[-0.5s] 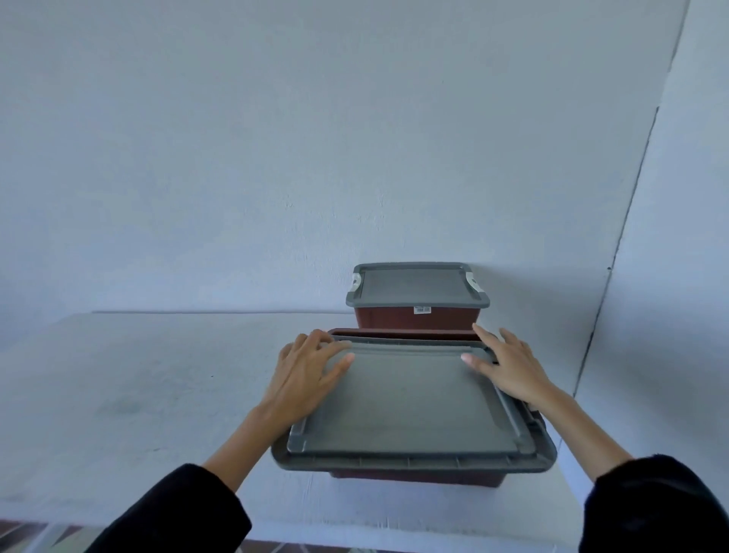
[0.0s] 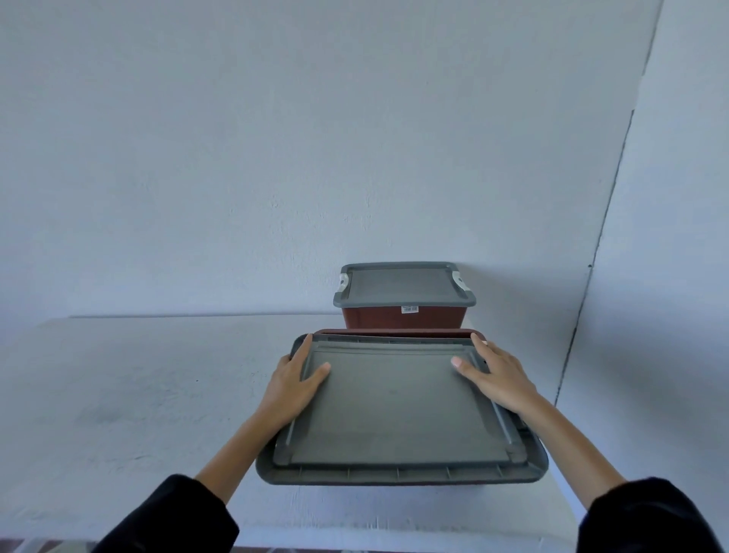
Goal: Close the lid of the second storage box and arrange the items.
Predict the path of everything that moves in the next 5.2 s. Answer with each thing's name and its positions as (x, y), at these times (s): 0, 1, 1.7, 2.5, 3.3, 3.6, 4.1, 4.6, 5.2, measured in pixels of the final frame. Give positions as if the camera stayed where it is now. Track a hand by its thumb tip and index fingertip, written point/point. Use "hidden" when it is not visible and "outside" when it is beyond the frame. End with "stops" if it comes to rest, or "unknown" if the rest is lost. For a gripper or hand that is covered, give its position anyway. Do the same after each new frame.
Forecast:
gray patterned plastic lid: (399, 404) (405, 249) (403, 351) (405, 364) (401, 372) stops
left hand: (327, 361)/(308, 331) (337, 211)/(322, 192) (311, 371)/(310, 326) (326, 360)/(321, 376) (325, 384)/(300, 344) (321, 364)/(279, 339) (356, 357)/(317, 329) (361, 369)/(330, 329) (339, 371)/(337, 349)
right hand: (451, 357)/(472, 330) (473, 203)/(477, 187) (484, 373)/(492, 329) (483, 374)/(496, 346) (466, 359)/(483, 326) (467, 357)/(487, 334) (434, 367)/(460, 333) (434, 372)/(453, 342) (465, 375)/(459, 356)

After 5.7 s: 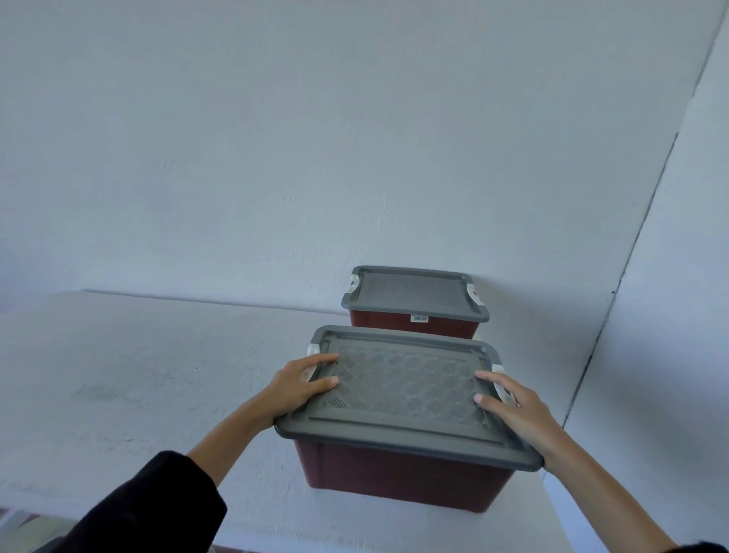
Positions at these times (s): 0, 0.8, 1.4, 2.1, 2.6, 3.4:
gray patterned plastic lid: (406, 391) (283, 374) (217, 369) (206, 365) (233, 327) (274, 281)
maroon plastic storage box: (400, 462) (229, 434) (114, 436) (103, 424) (170, 364) (233, 296)
left hand: (339, 377)/(342, 355) (218, 362)/(231, 343) (154, 360)/(170, 340) (169, 378)/(201, 354) (207, 335)/(225, 323) (258, 285)/(265, 278)
right hand: (474, 392)/(471, 372) (341, 379)/(349, 357) (267, 378)/(282, 358) (244, 382)/(255, 361) (269, 343)/(271, 332) (301, 290)/(300, 286)

